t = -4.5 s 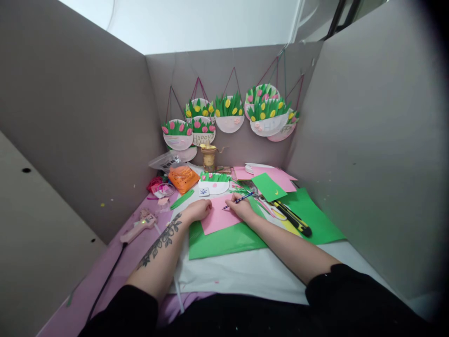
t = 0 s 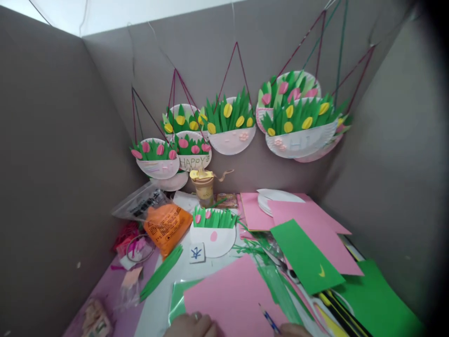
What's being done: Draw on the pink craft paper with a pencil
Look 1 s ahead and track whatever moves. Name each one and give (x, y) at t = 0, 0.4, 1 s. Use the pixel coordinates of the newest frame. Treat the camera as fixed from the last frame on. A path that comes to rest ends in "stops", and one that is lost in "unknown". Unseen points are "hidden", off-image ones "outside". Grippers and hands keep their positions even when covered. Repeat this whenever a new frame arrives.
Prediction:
blue pencil: hidden outside (246, 308)

